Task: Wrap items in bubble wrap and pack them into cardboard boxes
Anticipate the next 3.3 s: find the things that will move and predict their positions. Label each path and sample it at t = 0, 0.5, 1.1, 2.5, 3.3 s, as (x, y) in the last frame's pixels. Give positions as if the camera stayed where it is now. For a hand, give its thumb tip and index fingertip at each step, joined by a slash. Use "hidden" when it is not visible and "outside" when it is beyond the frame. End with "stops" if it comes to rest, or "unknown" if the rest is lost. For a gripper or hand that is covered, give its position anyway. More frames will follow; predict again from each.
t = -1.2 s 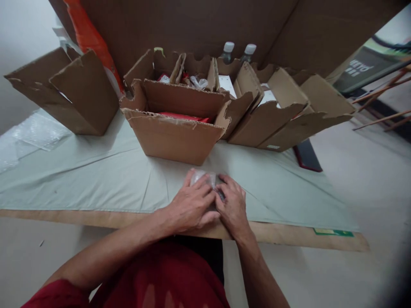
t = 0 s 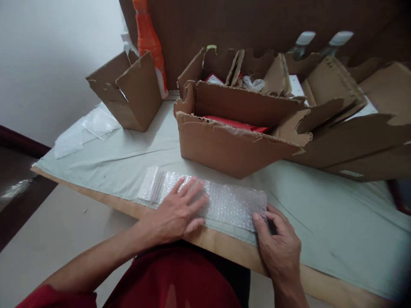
bubble wrap strip: (209, 199) (211, 200) (211, 198) (218, 200) (218, 200)
left hand: (199, 215)/(205, 196) (168, 194)/(172, 180) (202, 209)/(207, 182) (163, 182)/(161, 169) (188, 170)/(191, 151)
right hand: (255, 214)/(256, 216) (263, 215)/(261, 218) (198, 200)/(207, 178) (267, 202)/(267, 189) (262, 183)/(261, 175)

